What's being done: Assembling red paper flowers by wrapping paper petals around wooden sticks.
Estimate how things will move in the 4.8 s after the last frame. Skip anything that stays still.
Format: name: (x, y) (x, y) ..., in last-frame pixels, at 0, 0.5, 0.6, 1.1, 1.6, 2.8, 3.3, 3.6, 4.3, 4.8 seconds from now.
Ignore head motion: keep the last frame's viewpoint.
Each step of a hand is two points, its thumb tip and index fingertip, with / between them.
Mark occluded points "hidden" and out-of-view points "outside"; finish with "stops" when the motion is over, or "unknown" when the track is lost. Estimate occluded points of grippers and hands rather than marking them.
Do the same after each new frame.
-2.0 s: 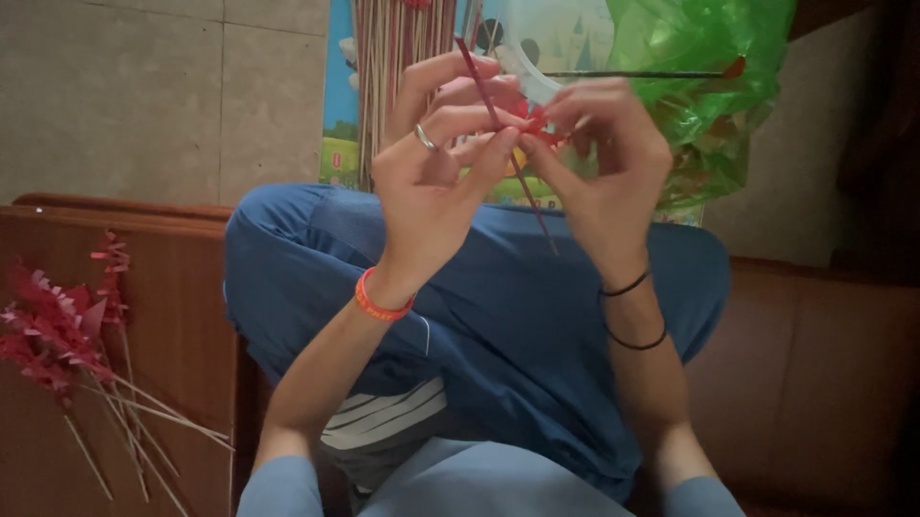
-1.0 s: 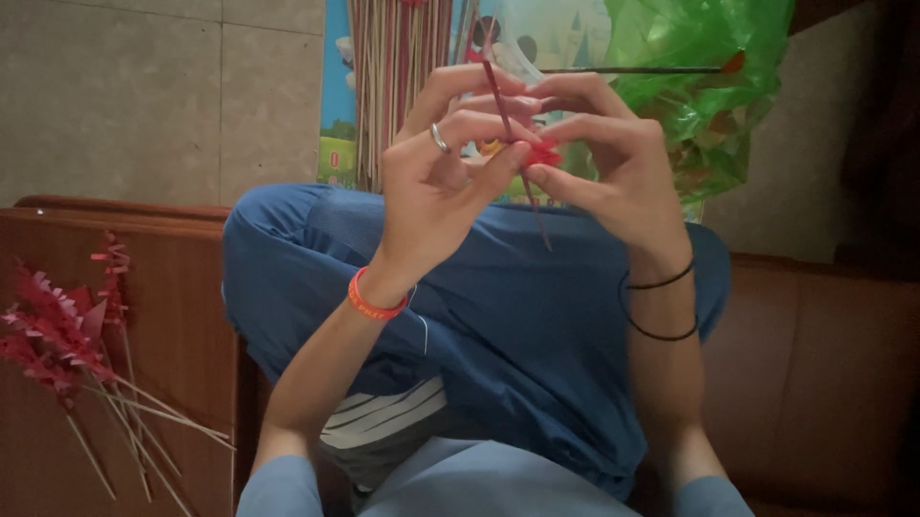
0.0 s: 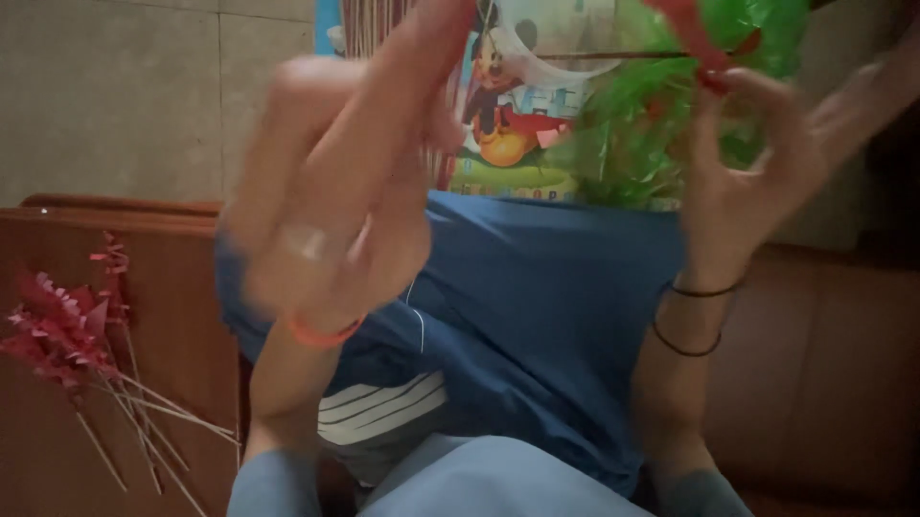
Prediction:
thin red-tinted wooden stick: (455, 149) (492, 193) (491, 193) (487, 197) (488, 203) (517, 211) (518, 210) (519, 207) (567, 114) (547, 129)
fringed red paper strip: (690, 32) (598, 86) (612, 72) (606, 73) (591, 74) (581, 109) (632, 91) (589, 91) outside outside
left hand: (411, 82)/(418, 32) (563, 177)/(605, 132) (562, 183)/(597, 140) (564, 190)/(600, 150) (564, 198)/(601, 157) (609, 191)/(615, 144) (641, 184)/(642, 145) (642, 174)/(635, 147) (632, 61)/(622, 32) (598, 23)/(581, 5)
right hand: (663, 111)/(677, 96) (649, 151)/(662, 139) (641, 148)/(659, 136) (658, 141)/(667, 139) (653, 142)/(706, 98) (677, 180)/(686, 150) (676, 174)/(687, 147) (681, 167)/(700, 142) (528, 202)/(506, 187) (507, 196)/(503, 196)

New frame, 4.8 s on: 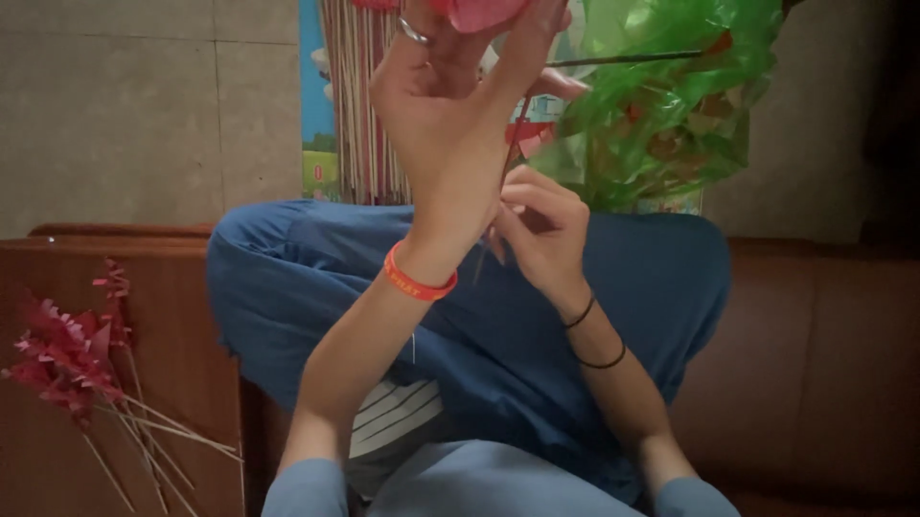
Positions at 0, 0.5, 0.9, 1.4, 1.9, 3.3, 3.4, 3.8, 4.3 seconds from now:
thin red-tinted wooden stick: (515, 136) (506, 137) (505, 144) (511, 143) (539, 130) (495, 141) (490, 141) (496, 141) (506, 143)
fringed red paper strip: (482, 11) (446, 21) (385, 46) (481, 100) (482, 134) (460, 142) (469, 114) (482, 134) (513, 136)
left hand: (543, 35)/(527, 19) (514, 44)/(494, 27) (499, 64)/(464, 33) (515, 66)/(481, 41) (535, 133)/(516, 105) (509, 155)/(484, 122) (507, 143)/(491, 123) (514, 152)/(481, 123) (532, 168)/(502, 138)
right hand: (487, 204)/(483, 203) (491, 212)/(491, 210) (493, 217)/(492, 209) (494, 219)/(503, 215) (501, 229)/(504, 227) (513, 232)/(492, 232) (514, 235)/(498, 228) (517, 236)/(501, 234) (525, 240)/(512, 233)

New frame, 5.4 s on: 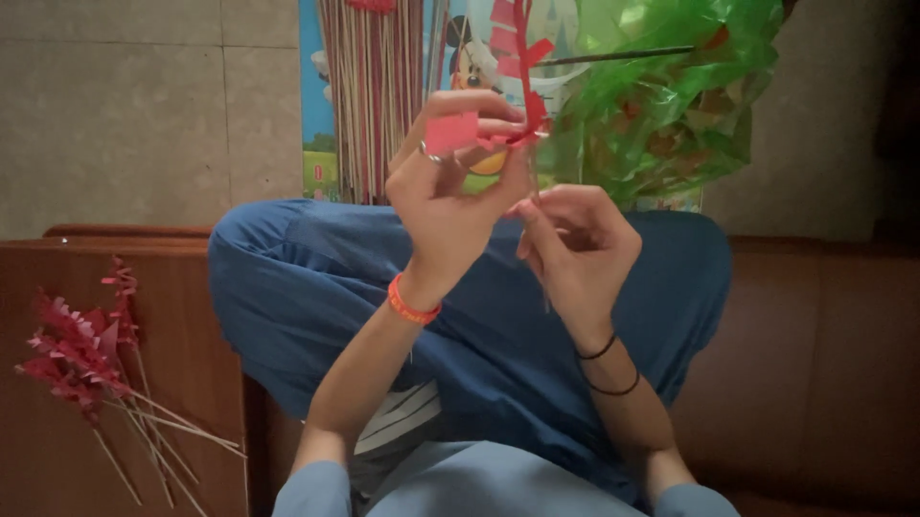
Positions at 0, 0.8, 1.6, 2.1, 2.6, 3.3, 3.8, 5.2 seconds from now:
thin red-tinted wooden stick: (529, 136) (547, 111) (547, 103) (551, 109) (553, 108) (554, 104) (535, 107) (531, 68)
fringed red paper strip: (520, 101) (529, 89) (536, 74) (542, 80) (544, 79) (545, 75) (519, 59) (521, 32)
left hand: (534, 147)/(514, 119) (523, 130)/(506, 119) (540, 145)/(535, 125) (546, 151)/(540, 133) (547, 150)/(543, 132) (561, 165)/(555, 138) (534, 147)/(531, 127) (534, 144)/(518, 89)
right hand: (527, 207)/(538, 199) (563, 191)/(564, 176) (573, 183)/(570, 163) (571, 183)/(580, 166) (576, 183)/(581, 160) (564, 184)/(575, 166) (566, 187)/(552, 178) (549, 192)/(537, 183)

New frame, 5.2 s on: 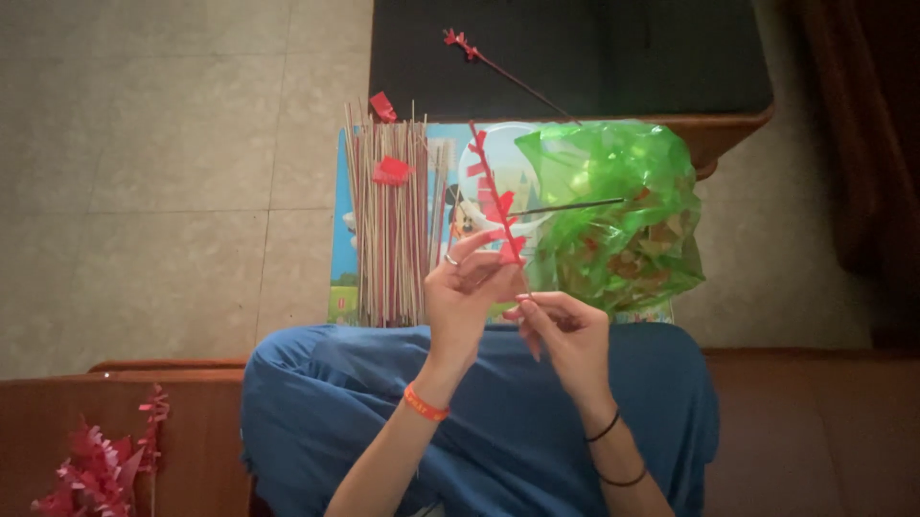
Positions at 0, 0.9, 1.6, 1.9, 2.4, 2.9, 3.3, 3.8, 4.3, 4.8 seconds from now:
thin red-tinted wooden stick: (503, 218) (502, 208) (444, 216) (435, 217) (439, 219) (445, 196) (475, 195) (487, 208) (504, 212) (525, 264)
fringed red paper strip: (493, 197) (498, 185) (463, 184) (459, 182) (462, 185) (466, 157) (500, 150) (514, 166) (528, 176) (569, 237)
left hand: (510, 269)/(495, 232) (512, 267)/(518, 262) (421, 252)/(417, 238) (418, 247)/(415, 234) (421, 246)/(418, 236) (435, 220)/(433, 210) (458, 224)/(459, 211) (466, 248)/(466, 228) (475, 254)/(479, 234) (490, 283)/(504, 272)
right hand: (528, 306)/(518, 299) (520, 303)/(503, 299) (481, 159)/(479, 174) (491, 170)/(488, 171) (504, 149)/(501, 176) (492, 208)/(485, 207) (506, 259)/(483, 220) (492, 276)/(475, 234) (529, 234)/(546, 186) (530, 259)/(549, 192)

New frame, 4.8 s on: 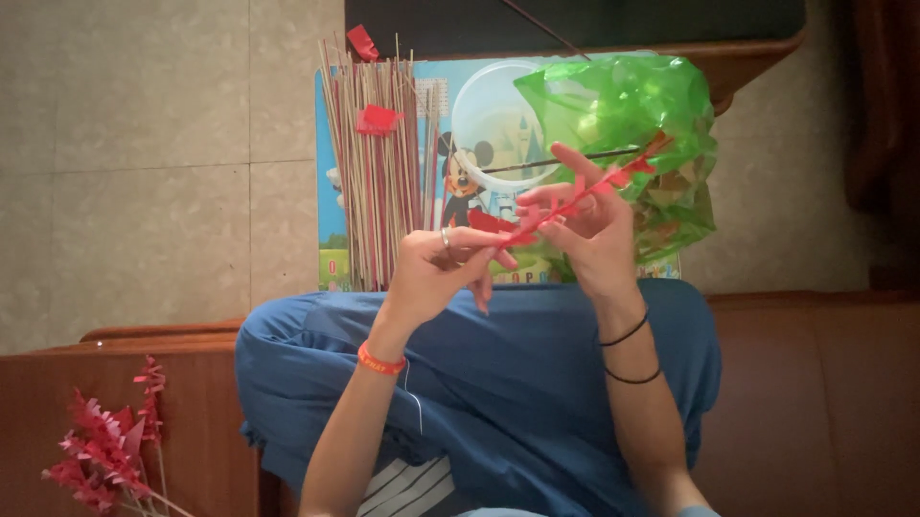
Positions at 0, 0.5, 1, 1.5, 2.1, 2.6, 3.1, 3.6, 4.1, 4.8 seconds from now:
thin red-tinted wooden stick: (529, 230) (509, 259) (362, 202) (360, 207) hidden hidden hidden hidden hidden hidden
fringed red paper strip: (579, 198) (562, 232) (383, 172) (380, 173) hidden hidden hidden hidden hidden hidden
left hand: (491, 252)/(506, 240) (487, 283)/(495, 262) (351, 226)/(355, 215) (368, 198)/(363, 198) (323, 156)/(328, 148) (485, 225)/(492, 209) (458, 218)/(462, 199) (439, 215)/(416, 195) (426, 209)/(417, 209) (483, 231)/(478, 218)
right hand: (535, 223)/(556, 146) (547, 239)/(548, 182) (643, 353)/(635, 341) (701, 386)/(691, 378) (662, 288)/(628, 285) (546, 290)/(520, 286) (612, 207)/(619, 199) (601, 212)/(604, 206) (578, 219)/(579, 211) (521, 195)/(536, 154)

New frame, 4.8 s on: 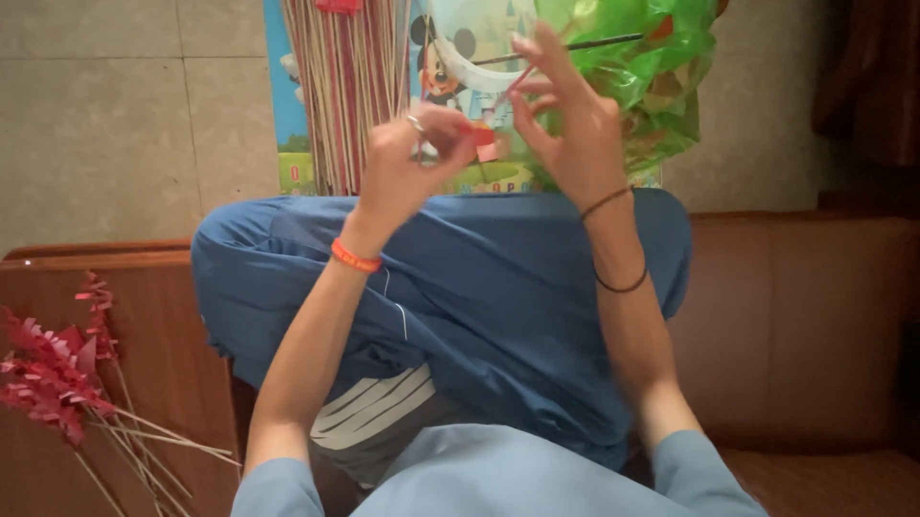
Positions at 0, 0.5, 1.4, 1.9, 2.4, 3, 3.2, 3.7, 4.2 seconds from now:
thin red-tinted wooden stick: (525, 75) (641, 117) (585, 109) (587, 142) (585, 144) (573, 142) (582, 144) (548, 144) (528, 145)
folded red paper piece: (483, 142) (483, 142) (478, 128) (466, 135) (484, 132) (475, 123) (471, 120) (459, 109) (459, 106)
left hand: (465, 135)/(461, 118) (478, 150)/(473, 138) (490, 155)/(505, 128) (492, 131)/(485, 115) (498, 150)/(469, 130) (511, 166)/(515, 117) (497, 155)/(515, 118) (473, 111)/(468, 98) (471, 130)/(470, 115)
right hand: (512, 90)/(537, 32) (553, 61)/(531, 66) (526, 59)/(523, 48) (539, 98)/(535, 84) (542, 100)/(536, 85) (538, 101)/(535, 86) (540, 102)/(534, 84) (524, 111)/(516, 88) (493, 135)/(503, 88)

